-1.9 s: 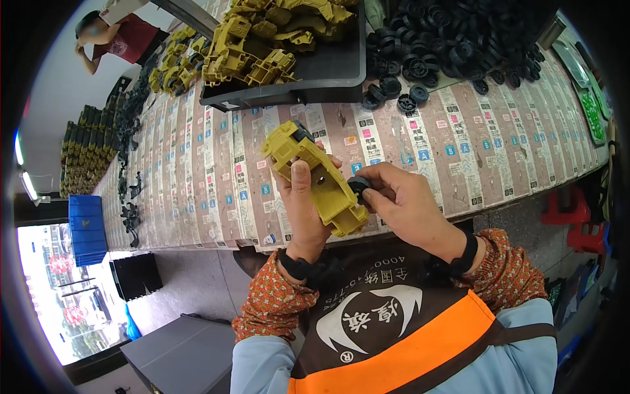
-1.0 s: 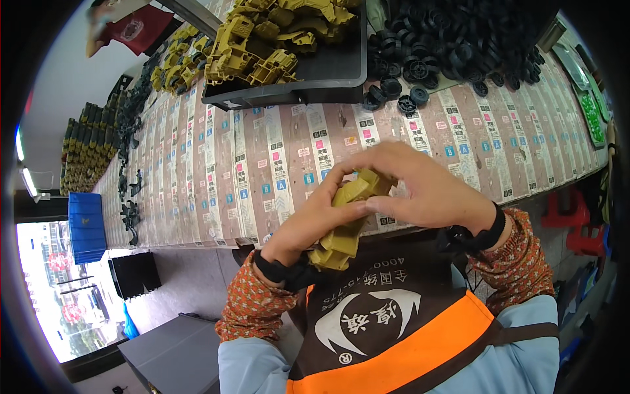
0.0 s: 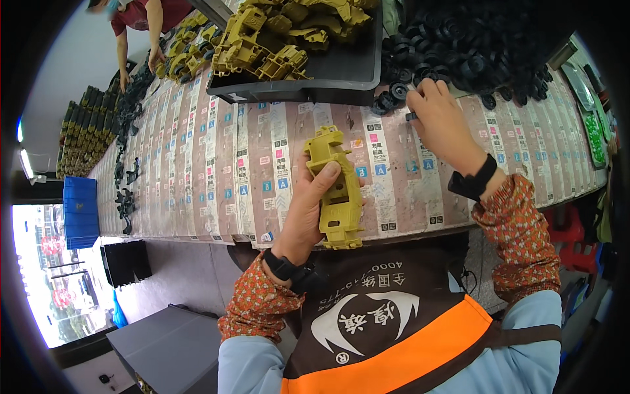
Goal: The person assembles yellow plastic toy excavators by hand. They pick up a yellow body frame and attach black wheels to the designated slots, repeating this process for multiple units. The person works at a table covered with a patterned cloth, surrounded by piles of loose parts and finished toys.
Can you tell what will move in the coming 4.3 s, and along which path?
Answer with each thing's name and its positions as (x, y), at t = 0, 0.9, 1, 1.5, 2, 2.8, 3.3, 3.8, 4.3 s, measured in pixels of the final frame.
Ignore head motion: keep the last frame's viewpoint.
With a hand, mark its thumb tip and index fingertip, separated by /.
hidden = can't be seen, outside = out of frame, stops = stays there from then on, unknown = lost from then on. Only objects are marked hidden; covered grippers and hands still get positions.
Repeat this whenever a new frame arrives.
yellow toy body frame: (335, 189) (364, 206) (364, 205) (342, 195) (323, 184) (317, 184) (292, 172) (160, 72) (176, 56)
black toy wheel: (411, 116) (388, 190) (389, 189) (359, 156) (328, 139) (317, 140) (277, 138) hidden hidden
black toy wheel: (428, 104) (428, 104) (428, 104) (437, 117) (370, 207) (365, 208) (329, 195) hidden hidden
left hand: (335, 166)/(329, 150) (375, 193)/(346, 155) (376, 193)/(349, 154) (347, 169)/(341, 156) (314, 159)/(322, 153) (319, 169)/(284, 142) (290, 152)/(254, 134) (147, 66)/(157, 63) (259, 36)/(238, 16)
right hand: (417, 118)/(413, 102) (388, 202)/(383, 171) (388, 203)/(384, 173) (435, 120)/(436, 110) (379, 216)/(365, 190) (374, 217)/(365, 195) (356, 209)/(334, 189) (419, 169)/(403, 164) (428, 160)/(414, 155)

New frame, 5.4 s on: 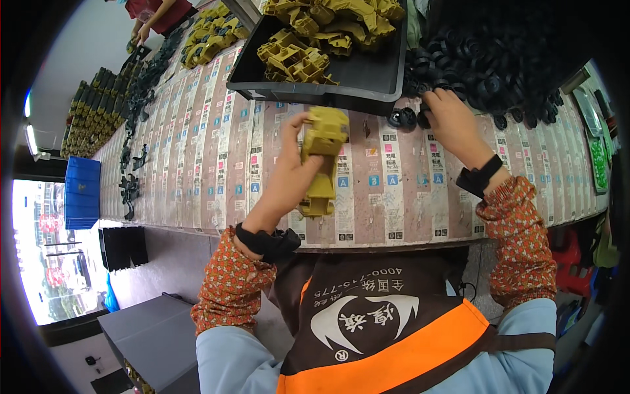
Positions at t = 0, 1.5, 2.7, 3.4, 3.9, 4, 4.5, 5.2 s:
yellow toy body frame: (324, 146) (364, 211) (363, 194) (346, 187) (345, 186) (348, 186) (352, 188) (345, 206)
yellow toy body frame: (317, 192) (313, 166) stops
black toy wheel: (425, 117) (386, 172) (377, 149) (342, 135) (341, 136) (344, 136) (353, 146) hidden
black toy wheel: hidden (468, 145) (468, 144) (393, 207) (391, 208) (393, 204) hidden hidden
left hand: (318, 157)/(310, 118) (374, 197)/(355, 163) (368, 169)/(361, 154) (337, 161)/(333, 149) (337, 164)/(328, 147) (338, 164)/(330, 148) (351, 169)/(326, 145) (343, 190)/(347, 164)
right hand: (434, 114)/(429, 103) (388, 180)/(383, 165) (469, 143)/(467, 127) (393, 216)/(385, 194) (394, 215)/(384, 194) (394, 211)/(384, 191) (394, 239)/(378, 196) (412, 122)/(418, 110)

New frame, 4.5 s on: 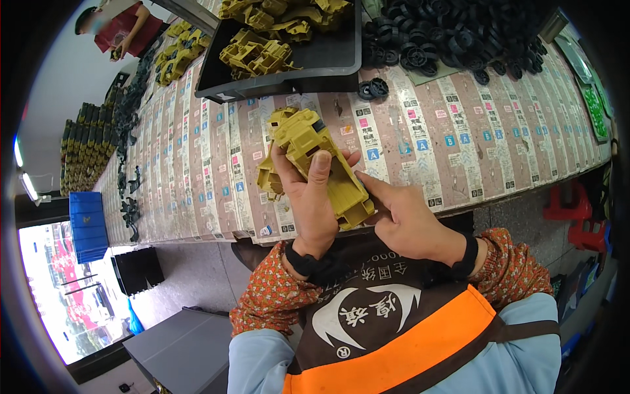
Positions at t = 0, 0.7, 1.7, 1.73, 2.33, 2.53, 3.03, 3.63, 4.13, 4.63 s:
yellow toy body frame: (327, 169) (322, 190) (348, 196) (347, 196) (351, 198) (346, 197) (313, 175) (315, 173) (313, 174) (289, 176)
black toy wheel: (378, 88) (389, 91) (352, 147) (353, 147) (365, 169) (348, 161) (305, 136) (307, 133) (304, 139) (274, 140)
black toy wheel: (366, 91) (366, 91) (366, 91) (366, 91) (366, 91) (366, 91) (356, 151) (365, 189) (363, 189) (328, 187)
left hand: (318, 150)/(294, 132) (317, 173)/(321, 146) (320, 178)/(323, 147) (324, 179)/(323, 147) (347, 178)/(335, 146) (333, 176)/(326, 150) (314, 167)/(298, 146) (317, 161)/(279, 137) (316, 165)/(268, 139) (295, 165)/(237, 151)
right hand: (383, 216)/(359, 174) (385, 92)/(389, 79) (360, 154)/(356, 140) (359, 156)/(353, 141) (376, 197)/(363, 164) (374, 127)/(364, 123) (371, 168)/(350, 143) (377, 198)/(357, 174) (378, 198)/(362, 170) (371, 216)/(336, 174)

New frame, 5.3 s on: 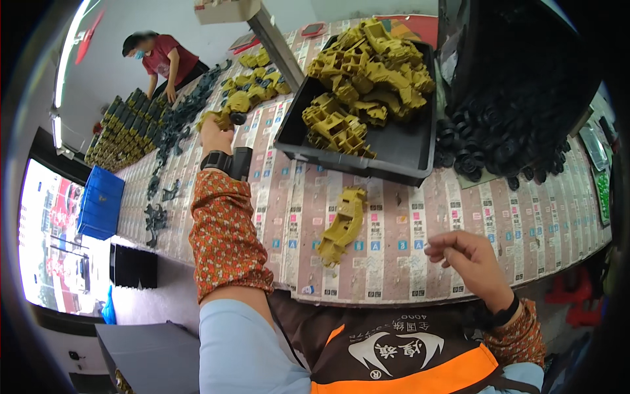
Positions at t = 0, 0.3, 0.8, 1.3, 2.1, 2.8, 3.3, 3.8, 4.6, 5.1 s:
yellow toy body frame: (219, 120) (251, 105) (251, 105) (251, 105) hidden hidden hidden hidden hidden hidden
yellow toy body frame: hidden hidden (329, 101) (374, 248) (391, 265) (389, 278) (396, 288) (404, 280) (397, 265) (395, 280)
black toy wheel: hidden hidden hidden hidden (458, 219) (455, 245) (427, 252) (430, 253) (424, 251) (423, 247)
left hand: (225, 115)/(220, 113) (267, 90)/(255, 77) (330, 114)/(336, 87) (366, 238)/(368, 208) (376, 241)/(390, 226) (364, 243)/(400, 249) (374, 256)/(410, 258) (407, 283)/(399, 243) (381, 273)/(356, 242) (398, 260)/(396, 241)
right hand: (447, 251)/(433, 242) (463, 254)/(452, 247) (473, 144)/(470, 127) (446, 167)/(443, 150) (462, 214)/(458, 196) (457, 256)/(460, 234) (433, 264)/(425, 239) (438, 262)/(428, 241) (429, 256)/(422, 243) (432, 255)/(417, 236)

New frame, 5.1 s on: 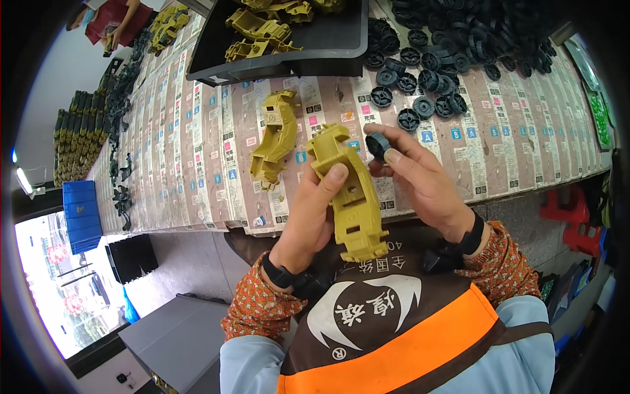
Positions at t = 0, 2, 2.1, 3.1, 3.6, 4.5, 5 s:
yellow toy body frame: (348, 193) (317, 174) (315, 174) (356, 173) (384, 181) (440, 199) (433, 201)
black toy wheel: (378, 146) (305, 131) (303, 131) hidden hidden hidden hidden
black toy wheel: (408, 119) (371, 185) (369, 186) hidden hidden hidden hidden
black toy wheel: hidden hidden hidden hidden (409, 133) (427, 149) (418, 161)
left hand: (343, 166)/(342, 144) (315, 156)/(292, 138) (313, 157)/(292, 139) (311, 171)/(322, 152) (335, 124)/(362, 123) (403, 169)/(392, 147) (410, 183)/(381, 131)
right hand: (391, 155)/(368, 133) (384, 202)/(370, 171) (384, 206)/(370, 173) (395, 116)/(397, 102) (397, 148)/(412, 115) (433, 166)/(425, 129) (425, 194)/(421, 141)

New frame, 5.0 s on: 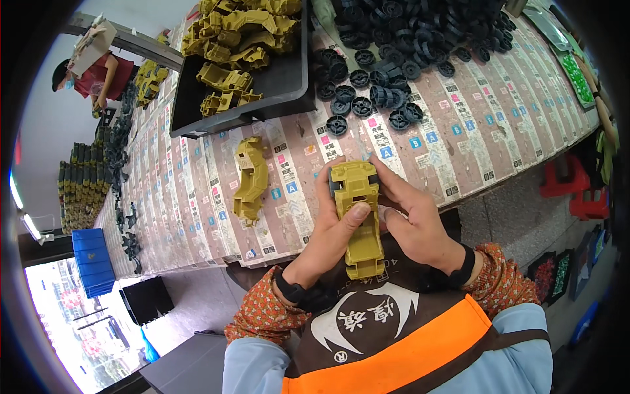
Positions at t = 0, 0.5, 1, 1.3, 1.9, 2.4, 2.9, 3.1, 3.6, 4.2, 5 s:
yellow toy body frame: (250, 180) (250, 180) (250, 180) (250, 180) (250, 180) (250, 180) (250, 180) (250, 180) (238, 184) (293, 229) (314, 234)
yellow toy body frame: (358, 219) (340, 211) (281, 195) (283, 196) (265, 211) (187, 193) (139, 124) stops
black toy wheel: (374, 179) (348, 159) (262, 146) (264, 144) (265, 164) hidden hidden hidden hidden hidden hidden
black toy wheel: (412, 113) (410, 111) (382, 149) (339, 191) (322, 212) hidden hidden hidden hidden hidden hidden
black toy wheel: (337, 125) (337, 125) (337, 125) (337, 125) (337, 125) (337, 125) (337, 125) (337, 125) (332, 125) (316, 167) (322, 188)
left hand: (366, 202)/(336, 159) (347, 188)/(340, 167) (263, 169)/(285, 162) (269, 175)/(283, 165) (279, 190)/(260, 173) (174, 177)/(190, 170) (147, 131)/(153, 123) (222, 156)/(218, 149) (258, 176)/(246, 160) (295, 203)/(300, 178) (320, 211)/(310, 187)
right hand: (387, 208)/(374, 159) (415, 126)/(408, 109) (387, 156)/(386, 133) (350, 198)/(347, 179) (353, 234)/(326, 201) (345, 198)/(323, 190) (403, 181)/(388, 176) (407, 160)/(394, 153) (345, 120)/(336, 112) (321, 171)/(312, 156) (343, 219)/(326, 184)

